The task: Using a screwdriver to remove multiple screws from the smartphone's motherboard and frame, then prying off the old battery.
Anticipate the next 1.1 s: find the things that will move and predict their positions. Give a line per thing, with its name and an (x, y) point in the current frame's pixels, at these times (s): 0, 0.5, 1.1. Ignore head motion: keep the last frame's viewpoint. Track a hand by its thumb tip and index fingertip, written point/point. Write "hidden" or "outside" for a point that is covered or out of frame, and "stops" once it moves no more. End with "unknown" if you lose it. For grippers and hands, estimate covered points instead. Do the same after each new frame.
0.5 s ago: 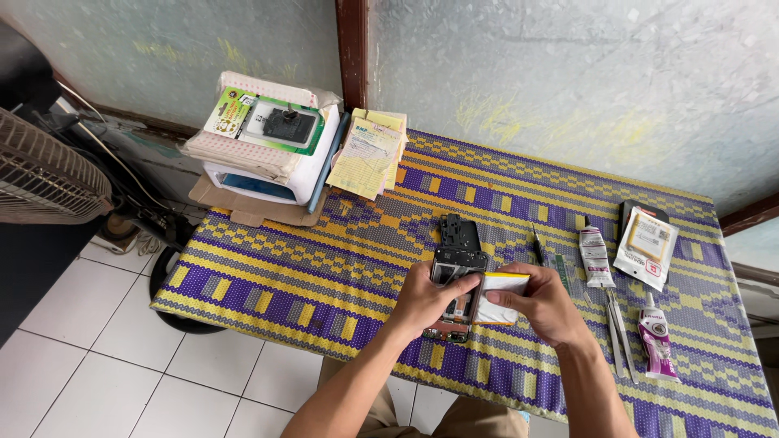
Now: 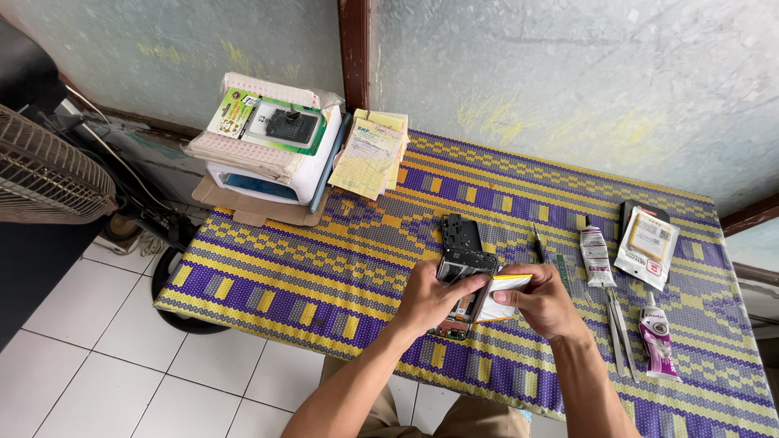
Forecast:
opened smartphone frame: (463, 296) (433, 272) (448, 272)
white phone battery with yellow edge: (502, 298) (539, 279) (516, 231)
left hand: (495, 276)/(469, 292) (460, 252)/(451, 259) (439, 265)/(437, 260)
right hand: (491, 305)/(496, 294) (539, 284)/(532, 276) (520, 245)/(511, 241)

